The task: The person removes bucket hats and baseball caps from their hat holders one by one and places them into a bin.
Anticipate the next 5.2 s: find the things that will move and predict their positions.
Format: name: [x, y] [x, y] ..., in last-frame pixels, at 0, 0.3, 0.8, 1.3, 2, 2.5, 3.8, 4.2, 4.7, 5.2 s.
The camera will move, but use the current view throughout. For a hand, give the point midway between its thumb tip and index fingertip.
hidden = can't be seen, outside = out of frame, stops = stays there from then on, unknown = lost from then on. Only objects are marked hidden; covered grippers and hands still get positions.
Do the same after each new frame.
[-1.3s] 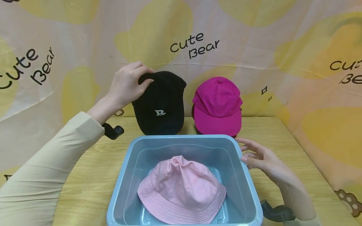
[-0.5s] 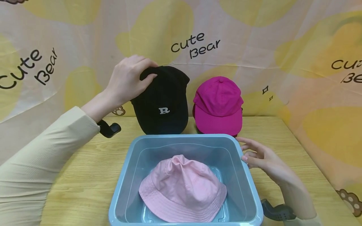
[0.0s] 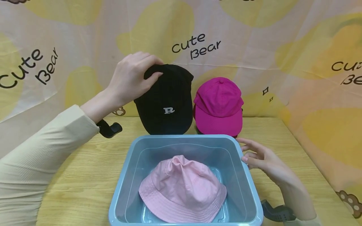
black baseball cap with white R: [165, 99] [167, 97] [169, 97] [176, 108] [186, 131] [189, 149] [193, 177] [199, 185] [200, 190] [203, 190]
left hand: [159, 68] [160, 64] [163, 57] [170, 68] [184, 94] [191, 106] [212, 145] [217, 149] [211, 154] [215, 155]

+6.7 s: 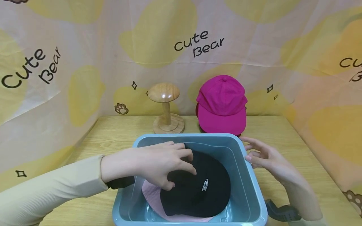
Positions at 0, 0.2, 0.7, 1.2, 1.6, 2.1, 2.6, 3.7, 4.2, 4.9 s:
left hand: [183, 181] [179, 180] [173, 182] [171, 183] [169, 183] [170, 187] [174, 184] [194, 166] [202, 155] [210, 139]

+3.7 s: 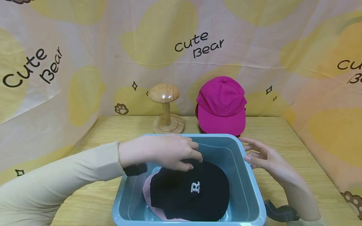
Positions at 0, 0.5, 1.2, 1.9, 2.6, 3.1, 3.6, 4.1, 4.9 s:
left hand: [194, 166] [202, 155] [209, 139] [216, 117] [226, 96] [229, 83] [225, 78] [224, 78] [223, 80]

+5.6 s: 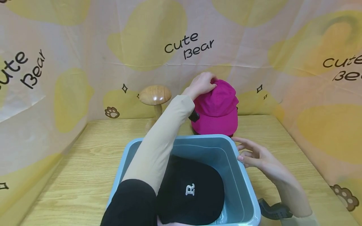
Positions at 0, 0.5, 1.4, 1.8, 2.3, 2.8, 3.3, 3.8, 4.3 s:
magenta baseball cap: [215, 107] [215, 107] [215, 107] [214, 107] [215, 104] [215, 102] [216, 97] [218, 101] [218, 95]
left hand: [215, 83] [214, 82] [216, 77] [216, 76] [219, 70] [218, 67] [220, 61] [229, 66] [226, 59]

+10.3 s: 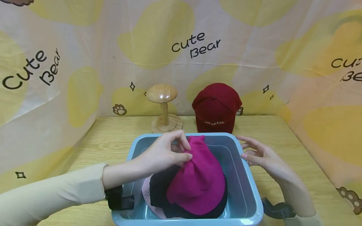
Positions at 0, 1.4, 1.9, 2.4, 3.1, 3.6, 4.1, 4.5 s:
magenta baseball cap: [197, 178] [194, 181] [194, 183] [192, 185] [193, 187] [192, 190] stops
left hand: [188, 155] [172, 168] [180, 179] [179, 187] [182, 187] [194, 176] [203, 165] [209, 155]

